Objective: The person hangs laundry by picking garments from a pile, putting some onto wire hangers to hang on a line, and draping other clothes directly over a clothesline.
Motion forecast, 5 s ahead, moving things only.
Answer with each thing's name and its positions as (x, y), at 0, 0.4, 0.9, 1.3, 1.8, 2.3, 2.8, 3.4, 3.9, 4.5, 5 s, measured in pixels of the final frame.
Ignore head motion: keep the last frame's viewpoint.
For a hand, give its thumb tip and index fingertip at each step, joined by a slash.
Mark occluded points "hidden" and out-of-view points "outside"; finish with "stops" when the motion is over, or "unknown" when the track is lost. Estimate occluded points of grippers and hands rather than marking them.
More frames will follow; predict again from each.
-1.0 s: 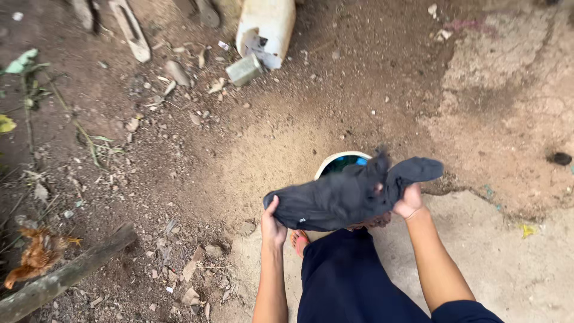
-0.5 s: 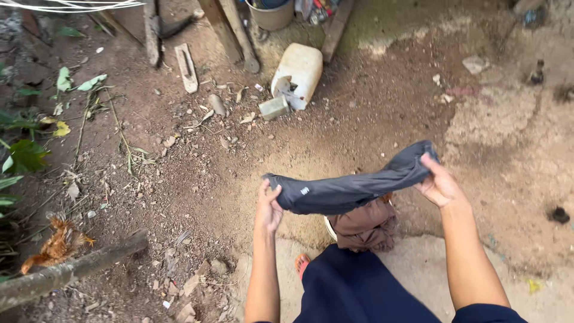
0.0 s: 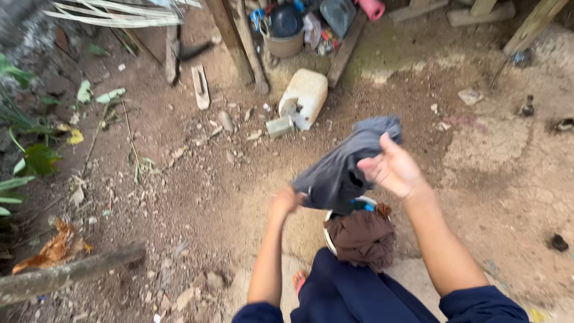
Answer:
dark grey T-shirt: (343, 170) (348, 176) (346, 221) (368, 202) (368, 199) (400, 118) (371, 201) (373, 225) (379, 149) (366, 228) (336, 204)
left hand: (308, 191)/(294, 183) (332, 164)/(334, 159) (298, 185)/(288, 189) (339, 199)/(335, 199) (320, 181)/(309, 167) (310, 174)/(306, 163) (313, 158)/(310, 150) (307, 208)/(307, 207) (315, 185)/(311, 177) (292, 185)/(290, 184) (271, 170)/(250, 174)
right hand: (385, 136)/(364, 146) (353, 171)/(350, 165) (349, 180)/(352, 181) (372, 160)/(373, 158) (421, 187)/(431, 184) (476, 151)/(471, 142) (449, 174)/(442, 163) (431, 188)/(427, 186) (447, 174)/(442, 165) (414, 204)/(406, 202) (374, 168)/(363, 168)

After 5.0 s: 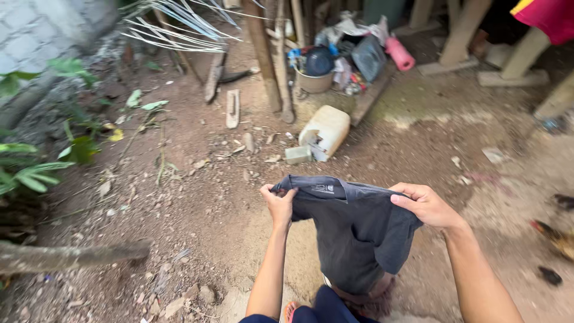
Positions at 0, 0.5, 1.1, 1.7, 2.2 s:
dark grey T-shirt: (352, 229) (288, 201) (235, 150) (228, 135) (234, 126)
left hand: (294, 187)/(275, 187) (226, 172)/(224, 169) (203, 118)/(205, 119) (205, 98)/(207, 98) (216, 91)/(221, 92)
right hand: (393, 199)/(383, 198) (319, 164)/(319, 163) (279, 137)/(280, 133) (256, 17)/outside (259, 14)/(260, 16)

